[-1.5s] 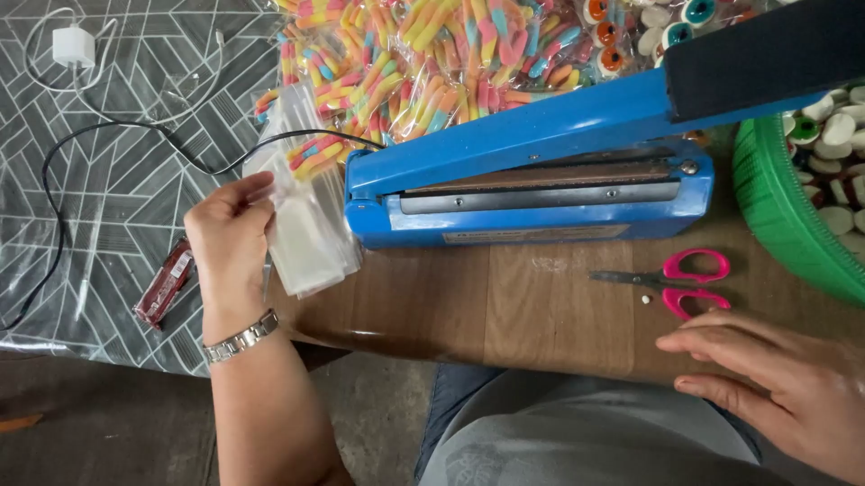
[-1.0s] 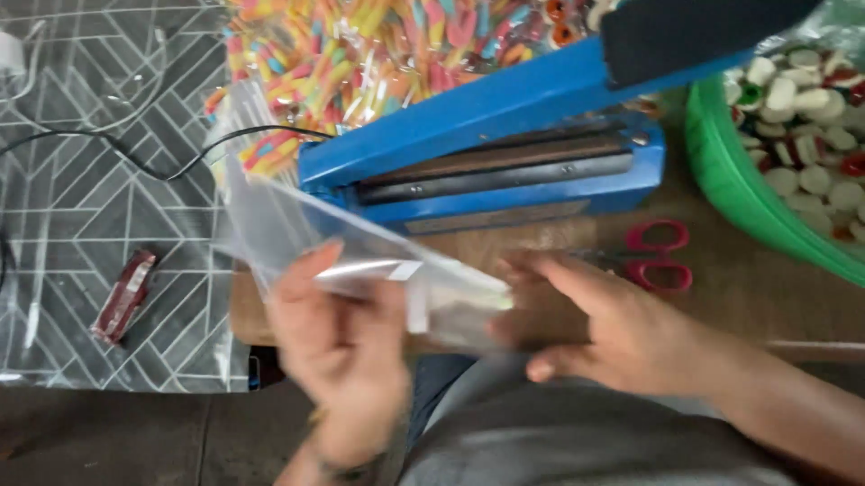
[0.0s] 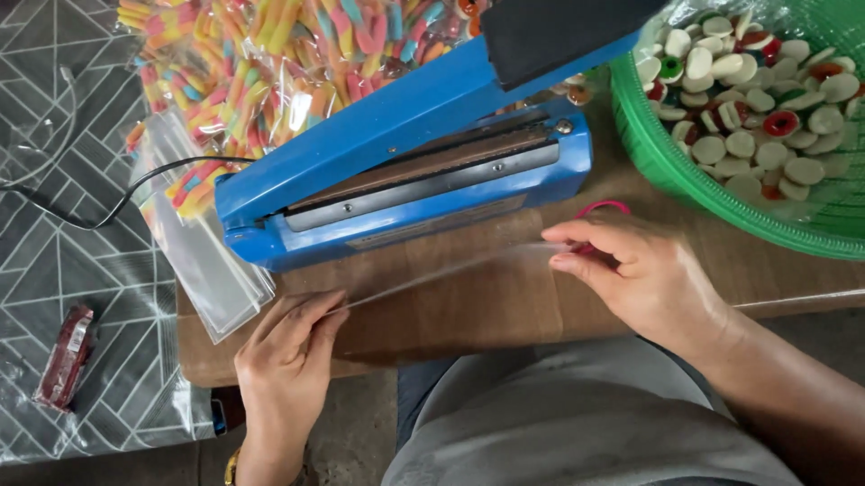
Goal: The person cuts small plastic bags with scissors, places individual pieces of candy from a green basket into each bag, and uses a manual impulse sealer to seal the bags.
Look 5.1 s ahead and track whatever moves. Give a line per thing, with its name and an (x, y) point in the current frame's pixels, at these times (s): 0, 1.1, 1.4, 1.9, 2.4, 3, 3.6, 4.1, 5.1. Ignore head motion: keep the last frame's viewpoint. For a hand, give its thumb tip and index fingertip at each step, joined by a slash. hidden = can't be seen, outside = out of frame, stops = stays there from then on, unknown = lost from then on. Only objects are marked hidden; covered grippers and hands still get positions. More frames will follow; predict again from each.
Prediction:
bunch of clear plastic bags: (446, 277) (444, 283) (438, 291) (417, 266) (462, 299) (520, 318) (538, 362) (562, 394) (529, 260)
left hand: (342, 310)/(343, 294) (337, 318)/(344, 308) (323, 316)/(267, 270) (372, 286)/(354, 278) (417, 279)/(403, 281) (488, 329)/(486, 329) (482, 281)/(513, 270) (518, 332)/(526, 329) (486, 275)/(465, 234)
right hand: (558, 264)/(552, 235) (552, 254)/(544, 243) (572, 262)/(573, 254) (555, 272)/(556, 259) (575, 363)/(557, 339) (540, 279)/(526, 270) (532, 295)/(517, 277) (538, 313)/(518, 310) (623, 202)/(543, 200)

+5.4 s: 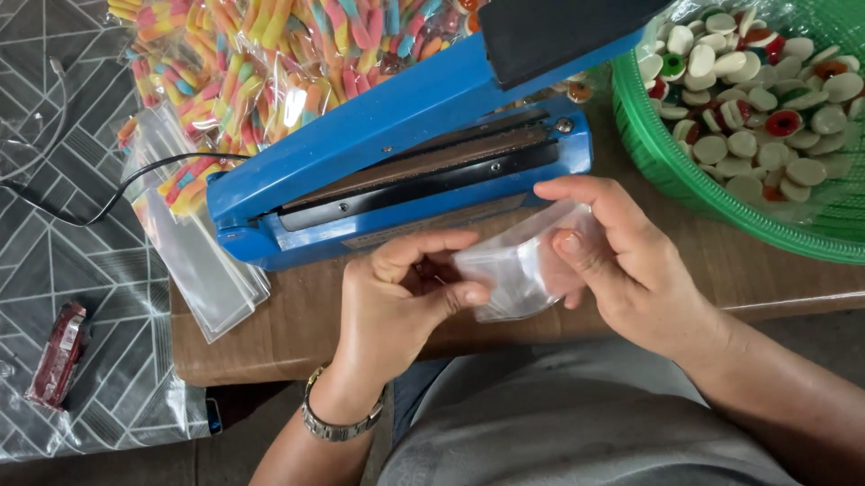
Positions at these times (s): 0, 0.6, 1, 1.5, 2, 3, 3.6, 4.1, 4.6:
bunch of clear plastic bags: (520, 267) (509, 271) (503, 286) (487, 276) (482, 258) (487, 255) (481, 253) (479, 265) (514, 295)
pink-handled scissors: (598, 232) (598, 232) (598, 232) (598, 232) (581, 265) hidden (661, 297) (642, 318) (747, 390)
left hand: (488, 293)/(472, 240) (471, 285)/(464, 252) (460, 292)/(453, 280) (427, 299)/(340, 241) (434, 302)/(430, 300) (447, 290)/(433, 247) (449, 290)/(427, 245) (450, 283)/(448, 248) (458, 319)/(460, 272)
right hand: (563, 240)/(540, 193) (547, 256)/(530, 230) (549, 274)/(536, 250) (590, 243)/(580, 234) (652, 262)/(594, 230) (725, 320)/(523, 320) (646, 320)/(542, 324) (648, 371)/(550, 344) (741, 450)/(599, 387)

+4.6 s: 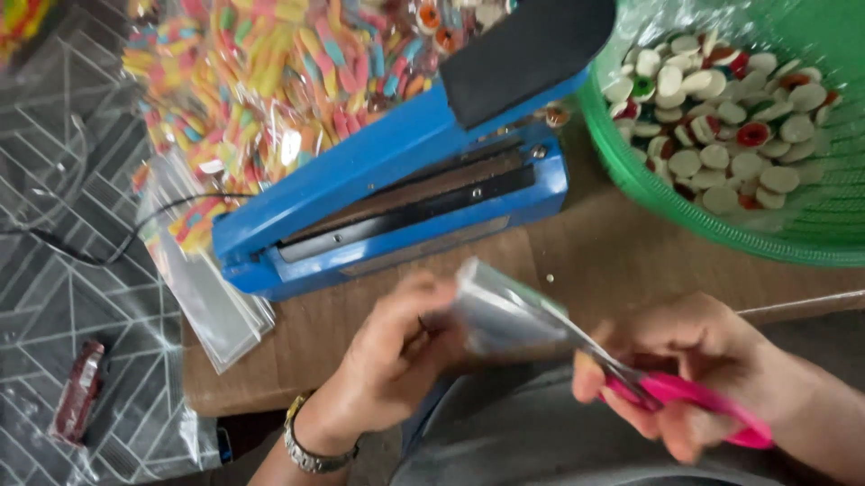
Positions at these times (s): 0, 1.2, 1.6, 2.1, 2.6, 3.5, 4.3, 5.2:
bunch of clear plastic bags: (503, 311) (433, 297) (477, 275) (514, 283) (501, 280) (499, 286) (509, 307) (502, 309)
pink-handled scissors: (629, 378) (574, 371) (570, 313) (612, 310) (587, 305) (576, 315) (566, 314) (590, 283)
left hand: (453, 336)/(449, 292) (493, 344)/(498, 263) (485, 286)/(485, 277) (507, 282)/(504, 287) (507, 273)/(501, 289) (517, 287)/(511, 300) (528, 309)/(523, 322) (516, 307)/(526, 314)
right hand: (699, 444)/(584, 394) (568, 442)/(552, 376) (571, 391)/(540, 335) (592, 388)/(556, 331) (585, 365)/(546, 322) (590, 368)/(549, 341) (578, 380)/(557, 302) (589, 372)/(568, 274)

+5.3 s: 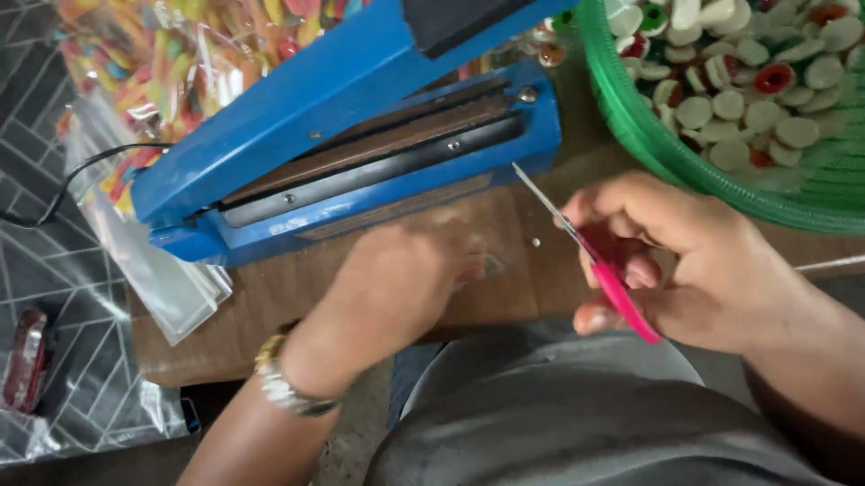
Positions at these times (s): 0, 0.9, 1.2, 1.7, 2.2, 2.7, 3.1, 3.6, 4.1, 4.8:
bunch of clear plastic bags: (466, 250) (436, 227) stops
pink-handled scissors: (592, 257) (699, 250) (639, 238) (596, 205) (565, 218) (553, 209) (554, 204) (629, 309) (600, 327) (585, 320)
single clear plastic bag: hidden hidden (472, 261) (462, 267) (466, 240) (490, 280) (483, 273) (466, 299) (484, 332) (482, 340)
left hand: (474, 268)/(491, 259) (575, 323)/(603, 300) (480, 262)/(431, 204) (470, 268)/(479, 250) (467, 261)/(482, 261) (409, 247)/(440, 171) (486, 296)/(476, 241) (462, 330)/(463, 261) (459, 364)/(481, 295) (470, 364)/(505, 316)
right hand: (579, 331)/(570, 227) (685, 334)/(669, 215) (582, 300)/(617, 201) (529, 236)/(582, 161) (521, 246)/(565, 173) (517, 247)/(550, 168) (517, 247)/(559, 169) (691, 372)/(589, 319) (601, 304)/(548, 354) (674, 316)/(559, 351)

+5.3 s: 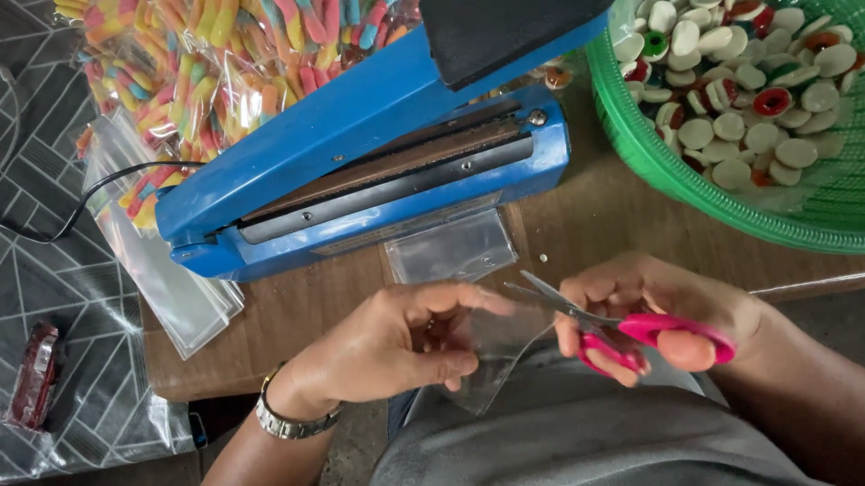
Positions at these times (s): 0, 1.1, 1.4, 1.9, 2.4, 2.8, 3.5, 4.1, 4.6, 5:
pink-handled scissors: (601, 327) (631, 354) (608, 340) (609, 337) (599, 306) (593, 297) (585, 320) (603, 295) (611, 242) (615, 254)
single clear plastic bag: (497, 348) (474, 325) (492, 327) (482, 323) (515, 339) (518, 319) (504, 329) (502, 328) (496, 239) (499, 240)
left hand: (479, 365)/(514, 312) (475, 325)/(499, 269) (487, 332)/(513, 274) (470, 317)/(494, 260) (499, 361)/(526, 307) (499, 339)/(538, 292) (460, 325)/(490, 324) (467, 339)/(482, 326) (485, 226)/(503, 220) (458, 244)/(468, 243)
right hand: (691, 348)/(572, 354) (764, 366)/(589, 386) (599, 307)/(559, 366) (708, 336)/(565, 371) (711, 295)/(554, 347) (669, 272)/(565, 326) (673, 315)/(560, 345) (590, 335)/(592, 305) (576, 303)/(587, 267) (552, 288)/(560, 261)

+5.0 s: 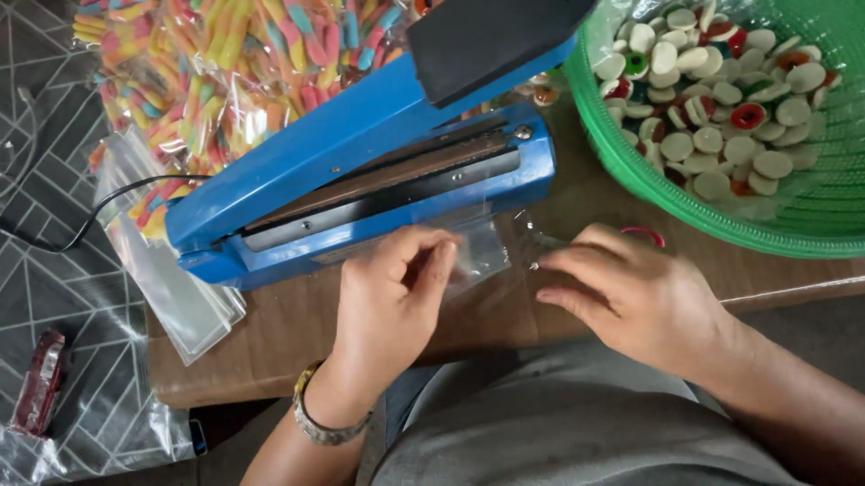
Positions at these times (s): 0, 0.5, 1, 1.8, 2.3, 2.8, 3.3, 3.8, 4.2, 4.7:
single clear plastic bag: (487, 246) (465, 214) (449, 229) (418, 231) (421, 226) (424, 235) (424, 245) (421, 241) stops
blue impulse sealer with black handle: (364, 175) (364, 175) (364, 175) (364, 175) (371, 184) (376, 190) stops
left hand: (447, 250)/(457, 248) (351, 274)/(395, 276) (440, 309)/(455, 281) (416, 246)/(427, 291) (415, 245)/(437, 258) (419, 239)/(445, 265) (422, 240)/(443, 224) (427, 239)/(455, 234) (413, 234)/(450, 230) (426, 240)/(457, 236)
right hand: (539, 292)/(546, 265) (488, 200)/(477, 205) (466, 221)/(473, 242) (459, 211)/(466, 181) unknown

